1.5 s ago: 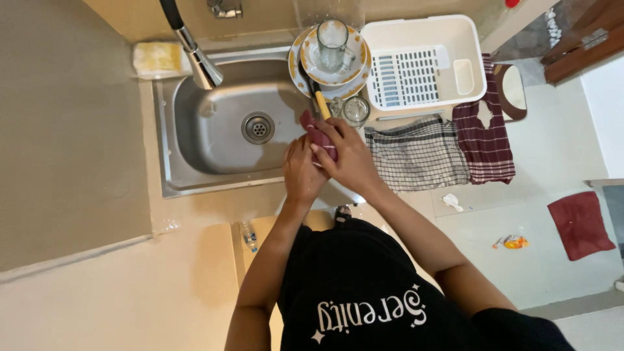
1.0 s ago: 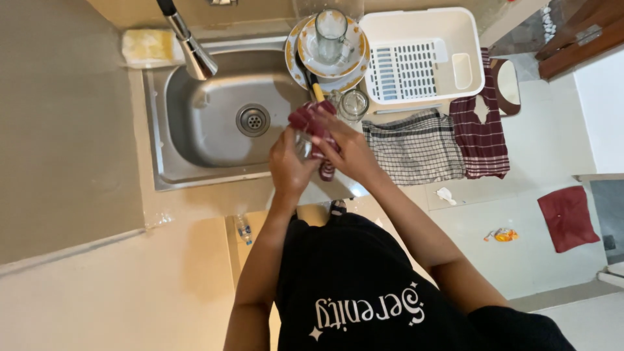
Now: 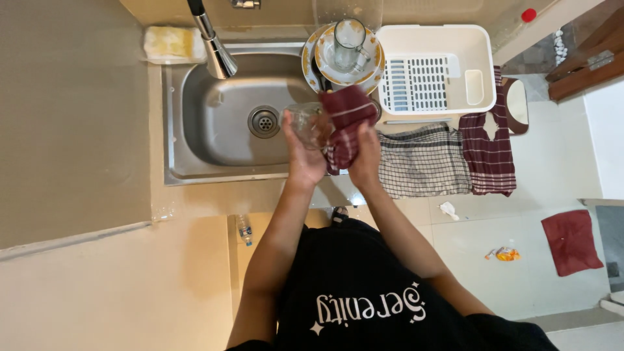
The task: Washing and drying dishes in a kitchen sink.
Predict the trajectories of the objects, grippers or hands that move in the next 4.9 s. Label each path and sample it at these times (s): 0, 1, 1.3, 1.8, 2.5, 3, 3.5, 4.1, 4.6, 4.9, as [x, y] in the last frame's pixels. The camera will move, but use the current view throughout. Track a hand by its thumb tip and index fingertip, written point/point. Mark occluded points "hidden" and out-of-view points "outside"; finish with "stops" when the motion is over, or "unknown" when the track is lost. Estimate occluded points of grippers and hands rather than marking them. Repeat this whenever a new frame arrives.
maroon checked dish towel: [347, 121] [321, 141] [333, 135] [322, 169] [331, 168] [324, 165] [361, 130] [334, 124] [325, 144] [333, 166]
small clear drinking glass: [306, 125] [317, 124] [320, 128] [328, 134] [341, 138] [324, 132] [308, 124] [322, 136] [312, 128] [331, 130]
left hand: [283, 113]/[312, 109] [300, 124]/[326, 99] [335, 130]/[327, 108] [314, 124]/[339, 112] [329, 136]/[351, 110] [317, 133]/[321, 117] [301, 127]/[290, 112] [328, 136]/[327, 115] [315, 129]/[317, 113] [336, 146]/[320, 111]
right hand: [368, 127]/[352, 124] [327, 170]/[323, 130] [317, 164]/[315, 152] [330, 168]/[326, 130] [352, 166]/[338, 133] [328, 181]/[322, 151] [366, 172]/[360, 153] [334, 123]/[351, 82] [325, 118]/[323, 84] [356, 113]/[326, 115]

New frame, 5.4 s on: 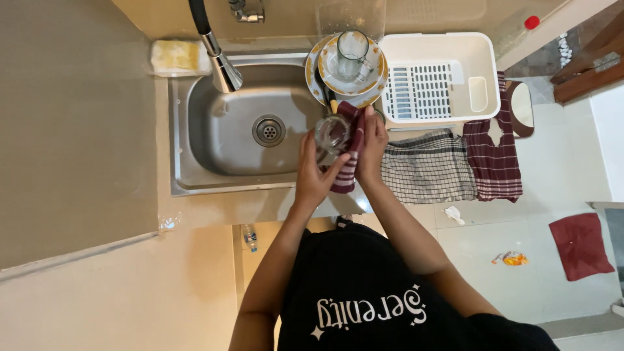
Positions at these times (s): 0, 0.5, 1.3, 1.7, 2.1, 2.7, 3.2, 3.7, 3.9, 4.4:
maroon checked dish towel: [349, 151] [349, 174] [340, 169] [345, 186] [371, 188] [384, 205] [434, 171] [455, 135] [452, 146] [453, 152]
small clear drinking glass: [331, 138] [334, 156] [330, 145] [333, 141] [376, 149] [423, 166] [486, 141] [530, 114] [537, 113] [511, 123]
left hand: [347, 154]/[321, 125] [346, 169]/[332, 130] [338, 161]/[321, 134] [340, 167]/[324, 136] [366, 165]/[372, 151] [412, 197]/[401, 164] [409, 155]/[418, 152] [432, 146]/[437, 129] [459, 151]/[456, 156] [469, 199]/[472, 148]
right hand: [371, 111]/[358, 123] [353, 123]/[333, 130] [347, 152]/[344, 128] [353, 152]/[345, 130] [388, 154]/[401, 136] [396, 184]/[416, 171] [479, 153]/[469, 153] [499, 146]/[500, 130] [488, 157]/[497, 129] [479, 153]/[468, 140]

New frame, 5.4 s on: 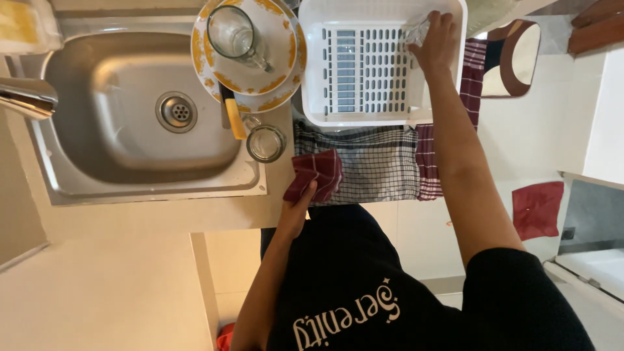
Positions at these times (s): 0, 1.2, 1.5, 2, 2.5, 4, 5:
maroon checked dish towel: [316, 176] [334, 173] [344, 171] [326, 197] [380, 198] [199, 182] [175, 190]
small clear drinking glass: [420, 37] [437, 55] stops
tall clear glass mug with handle: [265, 142] [265, 142] [265, 142] [265, 142] [265, 142] [172, 173] [137, 163]
left hand: [313, 183]/[314, 172] [324, 175]/[326, 161] [318, 167]/[316, 150] [296, 181]/[298, 157] [313, 156]/[293, 128] [175, 168]/[225, 136] [141, 151]/[200, 127]
right hand: [410, 46]/[434, 16] [369, 88]/[372, 69] [381, 181]/[358, 163] [358, 218]/[351, 205] [373, 217]/[401, 188] [197, 214]/[178, 185] [178, 220]/[163, 184]

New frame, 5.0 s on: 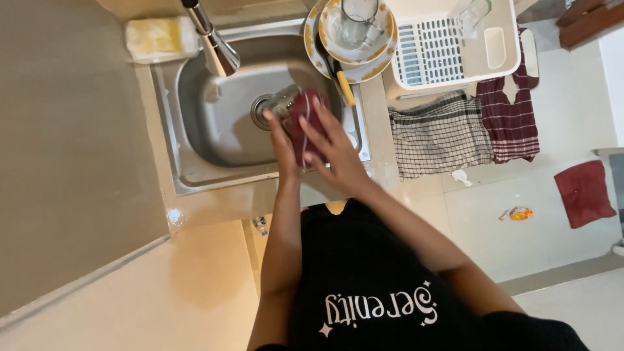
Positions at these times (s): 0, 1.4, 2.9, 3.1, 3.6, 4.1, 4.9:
maroon checked dish towel: [307, 127] [355, 113] [343, 144] [339, 149] [342, 123] [343, 137] [363, 124]
tall clear glass mug with handle: [285, 105] [319, 119] [323, 129] [327, 129] [318, 134] [325, 133] [326, 127]
left hand: [266, 117]/[301, 103] [350, 142]/[313, 110] [327, 156]/[319, 112] [323, 154]/[321, 101] [318, 132]/[317, 116] [323, 130]/[317, 114] [303, 133]/[289, 104]
right hand: [304, 157]/[301, 120] [350, 113]/[355, 96] [362, 116]/[329, 116] [366, 129]/[326, 117] [355, 122]/[336, 102] [349, 122]/[334, 118] [354, 153]/[355, 115]

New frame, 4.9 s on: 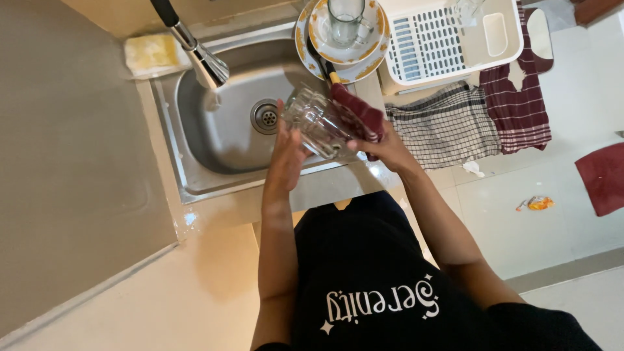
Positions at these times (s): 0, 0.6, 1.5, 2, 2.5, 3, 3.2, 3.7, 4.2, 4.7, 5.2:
maroon checked dish towel: [358, 117] [367, 124] [343, 132] [308, 121] [320, 118] [314, 126] [321, 120] [330, 119] [322, 114] [345, 152] [342, 124]
tall clear glass mug with handle: [316, 122] [294, 122] [298, 119] [306, 119] [320, 119] [316, 125] [321, 120] [327, 119] [324, 116] [295, 111] [299, 115]
left hand: [296, 129]/[284, 101] [274, 122]/[289, 115] [290, 119]/[299, 107] [296, 124]/[290, 106] [313, 137]/[283, 89] [318, 126]/[315, 111] [332, 128]/[319, 108] [332, 145]/[334, 104] [334, 120]/[321, 96] [302, 113]/[293, 94] [300, 118]/[294, 98]
right hand: [350, 147]/[350, 108] [374, 122]/[367, 109] [360, 162]/[377, 121] [332, 139]/[324, 114] [344, 131]/[334, 120] [336, 147]/[323, 138] [341, 143]/[334, 132] [353, 135]/[341, 131] [338, 135]/[335, 119] [375, 151]/[358, 156] [360, 145]/[379, 102]

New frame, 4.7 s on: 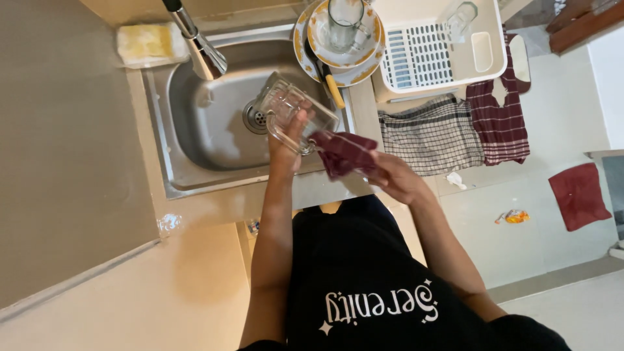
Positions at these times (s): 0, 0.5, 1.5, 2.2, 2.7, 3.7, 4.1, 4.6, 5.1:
maroon checked dish towel: [344, 154] [344, 125] [318, 137] [350, 146] [339, 141] [370, 136] [380, 163] [398, 105] [429, 144]
tall clear glass mug with handle: [296, 112] [300, 116] [290, 119] [332, 127] [308, 122] [340, 127] [344, 114] [377, 130] [395, 140]
left hand: [303, 114]/[295, 95] [301, 118]/[295, 100] [273, 117]/[304, 107] [323, 137]/[318, 104] [325, 136]/[287, 98] [348, 124]/[336, 93] [344, 121]/[329, 85] [366, 111]/[380, 104] [398, 119]/[407, 126]
right hand: [374, 154]/[356, 158] [362, 146]/[381, 105] [317, 166]/[302, 124] [359, 148]/[331, 135] [323, 157]/[344, 109] [384, 126]/[357, 121] [397, 141]/[374, 142] [394, 106]/[399, 99] [425, 135]/[392, 98]

